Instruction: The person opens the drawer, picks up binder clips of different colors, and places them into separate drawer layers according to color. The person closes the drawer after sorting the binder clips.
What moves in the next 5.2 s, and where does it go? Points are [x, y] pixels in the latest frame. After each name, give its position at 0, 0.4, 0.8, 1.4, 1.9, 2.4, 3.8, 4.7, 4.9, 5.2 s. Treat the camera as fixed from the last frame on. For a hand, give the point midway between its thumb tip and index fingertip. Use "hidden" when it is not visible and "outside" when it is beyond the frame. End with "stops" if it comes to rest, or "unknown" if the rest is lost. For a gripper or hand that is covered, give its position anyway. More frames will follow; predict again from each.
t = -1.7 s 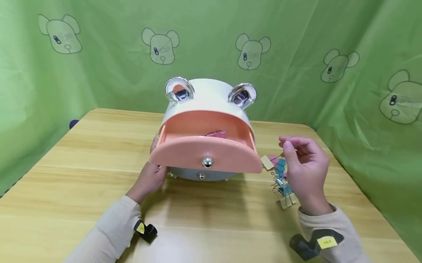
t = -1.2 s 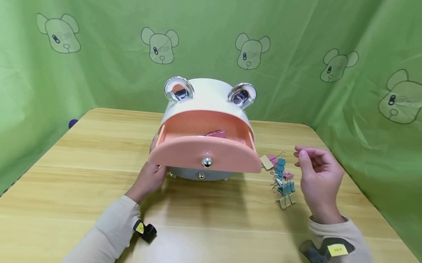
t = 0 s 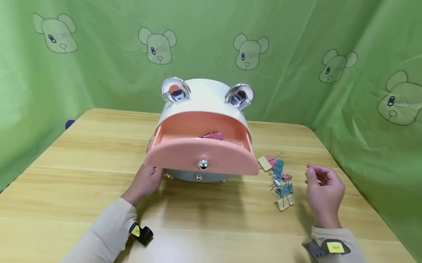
small pink binder clip: [287, 177] [287, 177] [287, 177] [286, 175] [292, 183] [295, 186] [297, 168] [293, 169] stops
right hand: [318, 167] [309, 169] [301, 169] [296, 171] [300, 181] [301, 185] [306, 169] [302, 170] stops

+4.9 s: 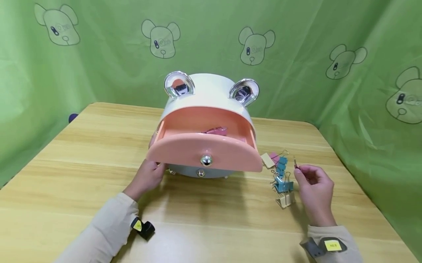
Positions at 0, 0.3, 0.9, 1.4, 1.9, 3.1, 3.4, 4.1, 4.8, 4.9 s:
small pink binder clip: [297, 167] [296, 166] [293, 165] [293, 164] [293, 163] [291, 161] [292, 161] [291, 162] [283, 153] [283, 153]
right hand: [306, 168] [305, 168] [303, 167] [303, 166] [303, 165] [301, 164] [301, 163] [300, 164] [294, 156] [294, 156]

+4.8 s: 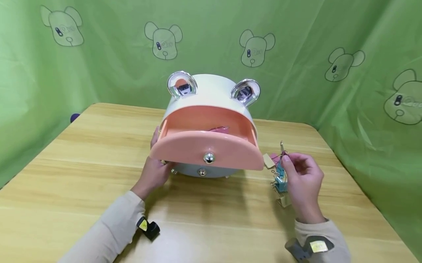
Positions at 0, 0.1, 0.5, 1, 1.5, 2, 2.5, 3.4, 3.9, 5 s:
small pink binder clip: [284, 153] [283, 152] [282, 152] [280, 150] [277, 144] [270, 144] [264, 147] [263, 149] stops
left hand: [180, 141] [181, 141] [186, 143] [189, 145] stops
right hand: [294, 156] [294, 155] [294, 154] [291, 152] [288, 146] [282, 147] [276, 152] [277, 151] [278, 150] [278, 154]

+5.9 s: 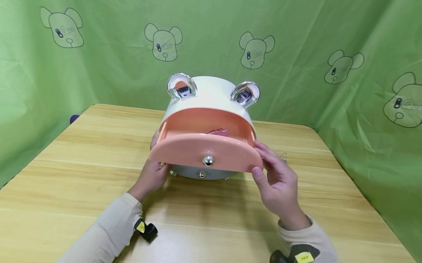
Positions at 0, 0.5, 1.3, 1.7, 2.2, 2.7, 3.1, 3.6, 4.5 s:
left hand: [187, 149] [188, 149] [186, 149] [185, 151] [184, 149] [184, 150] [178, 146] [176, 148] [191, 130]
right hand: [263, 158] [261, 161] [261, 161] [261, 162] [261, 162] [261, 163] [262, 163] [267, 163] [290, 137]

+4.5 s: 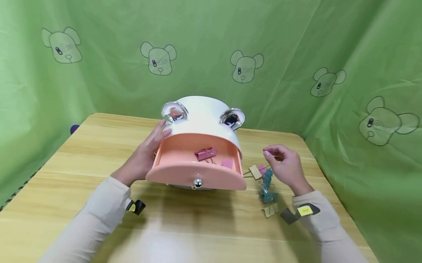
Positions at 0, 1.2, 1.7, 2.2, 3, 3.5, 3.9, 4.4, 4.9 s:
large pink binder clip: [262, 169] [262, 169] [262, 169] [263, 169] [264, 166] [264, 165] [263, 163] [260, 159] [259, 159]
left hand: [184, 148] [187, 144] [187, 144] [187, 144] [170, 134] [151, 134] [185, 120] [199, 122] [198, 124]
right hand: [274, 151] [274, 160] [275, 165] [279, 167] [279, 163] [280, 162] [279, 159] [276, 155] [275, 156]

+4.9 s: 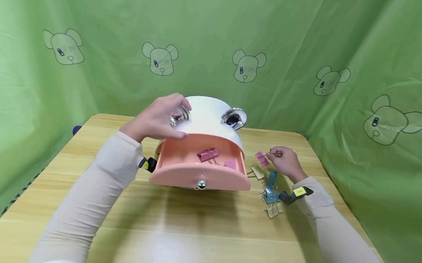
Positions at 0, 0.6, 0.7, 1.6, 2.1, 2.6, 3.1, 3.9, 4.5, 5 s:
large pink binder clip: [262, 159] [261, 156] [261, 155] [261, 149] [265, 146] [267, 145] [263, 147] [243, 154] [235, 158] [234, 162]
right hand: [278, 156] [278, 152] [278, 151] [279, 145] [284, 144] [289, 143] [285, 146] [268, 152] [256, 155] [253, 157]

